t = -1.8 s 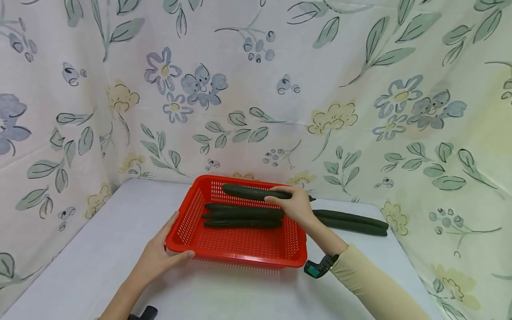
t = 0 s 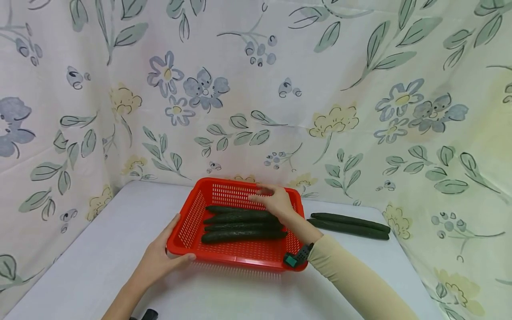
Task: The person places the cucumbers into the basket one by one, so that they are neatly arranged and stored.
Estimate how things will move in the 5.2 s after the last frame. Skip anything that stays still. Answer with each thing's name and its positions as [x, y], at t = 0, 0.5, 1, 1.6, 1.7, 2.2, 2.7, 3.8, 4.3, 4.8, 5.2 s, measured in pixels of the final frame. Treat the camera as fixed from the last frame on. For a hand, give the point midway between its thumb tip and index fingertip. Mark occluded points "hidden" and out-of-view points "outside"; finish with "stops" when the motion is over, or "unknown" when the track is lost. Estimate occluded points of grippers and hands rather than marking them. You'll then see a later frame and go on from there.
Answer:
dark green cucumber: [348, 228] [348, 228] [348, 228] [348, 228] [348, 228] [348, 228] [342, 230] [342, 211] [327, 197] [297, 192] [275, 187]
right hand: [252, 191] [257, 189] [288, 191] [337, 204] [341, 208] [352, 226] [354, 233] [354, 216] [340, 202] [311, 196] [289, 190]

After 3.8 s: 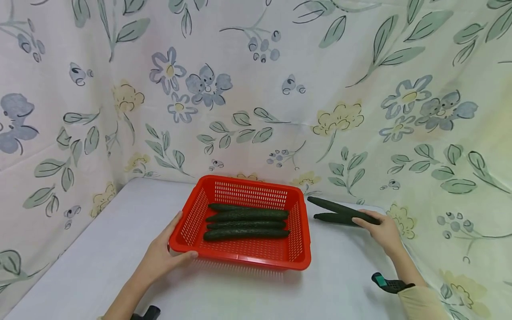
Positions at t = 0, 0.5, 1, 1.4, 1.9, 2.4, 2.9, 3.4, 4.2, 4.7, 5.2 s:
dark green cucumber: [346, 211] [331, 196] [301, 190] [278, 185] [247, 184] [241, 190] [244, 201] stops
right hand: [358, 216] [343, 201] [314, 194] [292, 189] [259, 186] [250, 191] [251, 200] [253, 200] [250, 195] [263, 188] [312, 197]

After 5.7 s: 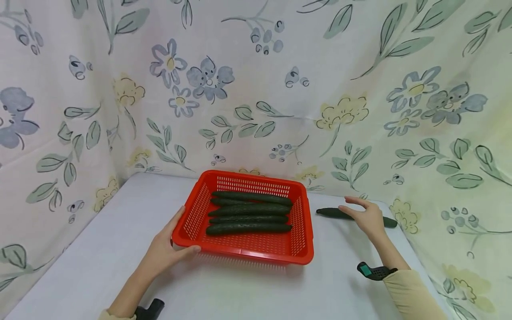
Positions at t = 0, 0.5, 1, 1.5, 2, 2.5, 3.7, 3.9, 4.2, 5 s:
dark green cucumber: [354, 215] [354, 215] [356, 215] [357, 217] [358, 216] [360, 199] [293, 180] [279, 181] [262, 183] [247, 215]
right hand: [344, 202] [358, 206] [352, 215] [353, 216] [352, 216] [355, 197] [288, 181] [272, 181] [255, 183] [246, 199]

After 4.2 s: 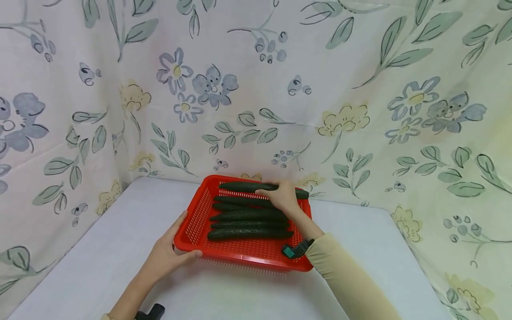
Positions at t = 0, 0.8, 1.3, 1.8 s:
dark green cucumber: [264, 188] [249, 220] stops
right hand: [257, 188] [248, 204] [248, 201] [251, 194]

